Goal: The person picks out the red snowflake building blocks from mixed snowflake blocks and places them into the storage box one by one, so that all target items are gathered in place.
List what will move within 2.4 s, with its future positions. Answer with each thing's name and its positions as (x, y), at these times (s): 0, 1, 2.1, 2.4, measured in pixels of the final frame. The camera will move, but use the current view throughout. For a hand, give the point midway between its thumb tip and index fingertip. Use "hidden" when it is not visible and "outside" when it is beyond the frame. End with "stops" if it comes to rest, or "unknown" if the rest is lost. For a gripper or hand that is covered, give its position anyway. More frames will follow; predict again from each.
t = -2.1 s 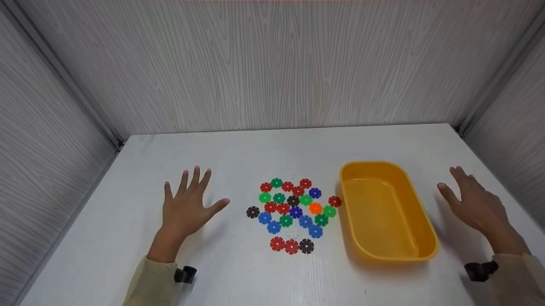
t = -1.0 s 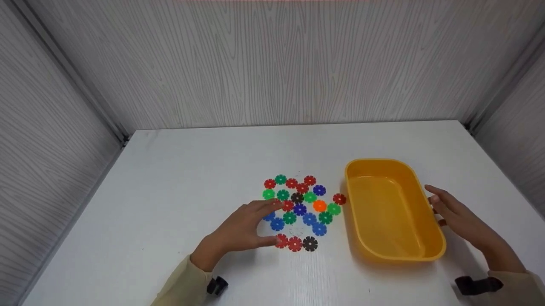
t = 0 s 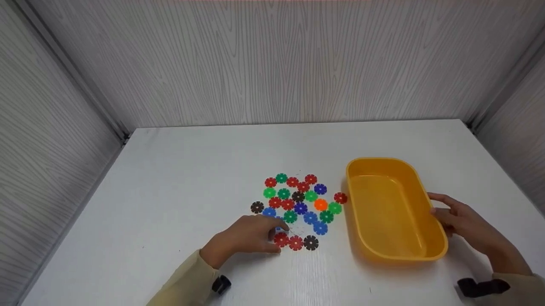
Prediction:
red snowflake block: (282, 240) (282, 241) (286, 237) (297, 223)
left hand: (281, 239) (281, 238) (285, 232) (296, 218)

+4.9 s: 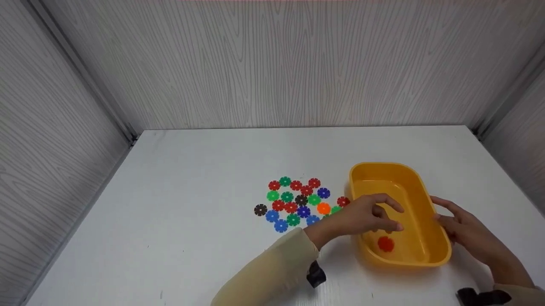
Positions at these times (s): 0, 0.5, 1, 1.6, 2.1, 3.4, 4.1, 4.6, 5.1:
red snowflake block: (298, 246) (298, 246) (298, 246) (298, 246) (298, 246) (299, 246) (299, 245) (300, 247) (315, 230)
left hand: (397, 216) (355, 206) (302, 218) (289, 237) (297, 243) (296, 243) (297, 242) (298, 242) (314, 225)

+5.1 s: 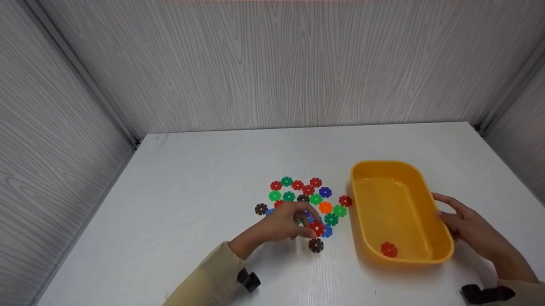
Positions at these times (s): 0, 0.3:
red snowflake block: (316, 229) (337, 218)
left hand: (315, 224) (335, 212)

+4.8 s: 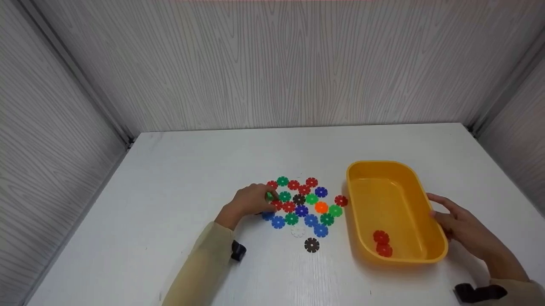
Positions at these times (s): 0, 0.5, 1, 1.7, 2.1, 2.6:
red snowflake block: (276, 206) (277, 205) (276, 203) (282, 189) (287, 186) (302, 188)
left hand: (275, 201) (275, 200) (276, 198) (280, 183) (285, 181) (303, 183)

